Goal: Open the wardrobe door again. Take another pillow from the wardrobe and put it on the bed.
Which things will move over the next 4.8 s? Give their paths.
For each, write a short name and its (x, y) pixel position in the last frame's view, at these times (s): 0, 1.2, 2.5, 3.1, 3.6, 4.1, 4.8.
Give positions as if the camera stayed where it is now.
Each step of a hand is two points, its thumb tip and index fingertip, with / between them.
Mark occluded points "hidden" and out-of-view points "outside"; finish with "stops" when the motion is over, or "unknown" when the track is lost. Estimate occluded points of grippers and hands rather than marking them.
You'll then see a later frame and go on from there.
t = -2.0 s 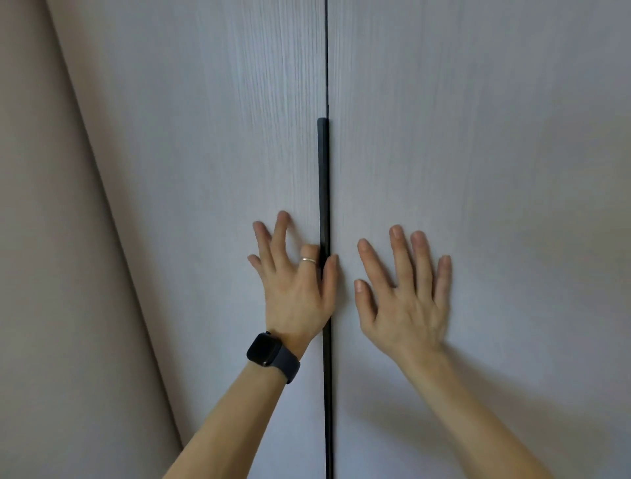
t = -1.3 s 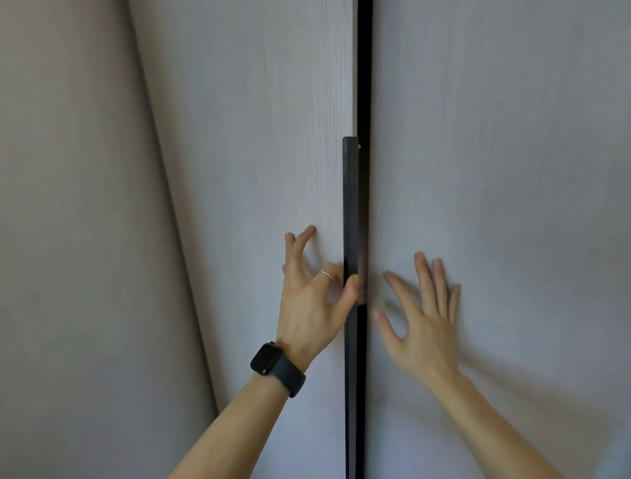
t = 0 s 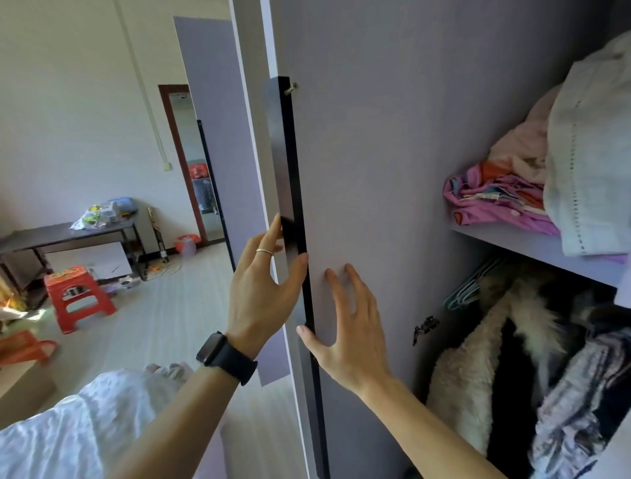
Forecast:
wardrobe door with long black handle: (345, 242) (434, 229) stops
plain wardrobe door without handle: (617, 459) outside outside hidden hidden hidden hidden
left hand: (303, 255)/(278, 214) outside outside unknown
right hand: (298, 325)/(330, 268) outside outside unknown

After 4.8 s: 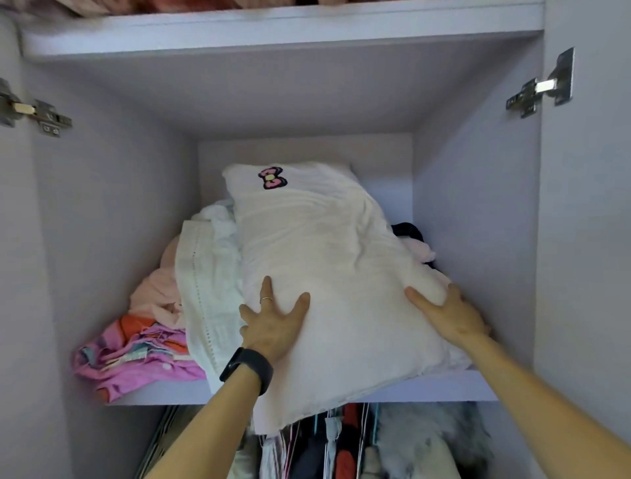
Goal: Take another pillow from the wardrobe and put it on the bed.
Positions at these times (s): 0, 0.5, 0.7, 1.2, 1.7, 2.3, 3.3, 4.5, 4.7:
pale pink pillow with bow patch: (335, 286) (326, 341) (327, 341) (334, 335) (326, 324) (377, 341) hidden hidden hidden
left hand: (306, 293)/(265, 276) (259, 355)/(225, 329) (260, 378)/(225, 353) (281, 270)/(250, 260) (286, 281)/(249, 268) (331, 315)/(300, 288) unknown
right hand: (408, 285)/(442, 281) (415, 400)/(456, 388) (423, 420)/(466, 399) (361, 265)/(382, 248) (355, 285)/(378, 265) (447, 339)/(479, 313) unknown

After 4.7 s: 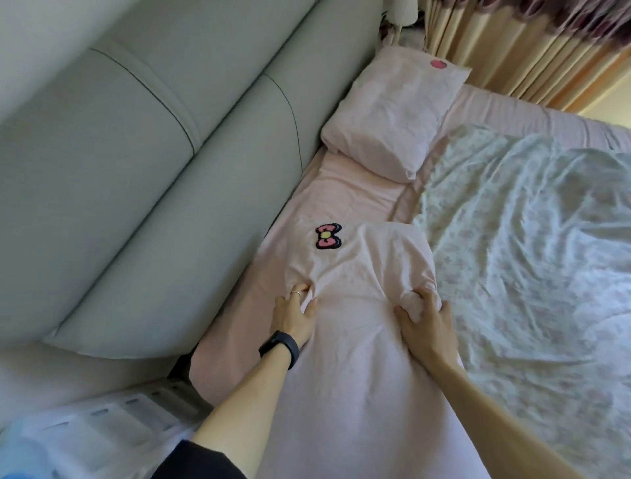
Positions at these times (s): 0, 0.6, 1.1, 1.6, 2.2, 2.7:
pale pink pillow with bow patch: (360, 351) (317, 245) (312, 253) (308, 263) stops
left hand: (316, 296)/(311, 289) (290, 224)/(278, 208) (287, 232)/(266, 220) (290, 251)/(278, 232) (305, 270)/(293, 249) (291, 280)/(287, 262)
right hand: (399, 306)/(414, 295) (348, 247)/(374, 244) (334, 248)/(362, 241) (332, 260)/(357, 243) (313, 247)/(324, 226) (329, 260)/(324, 254)

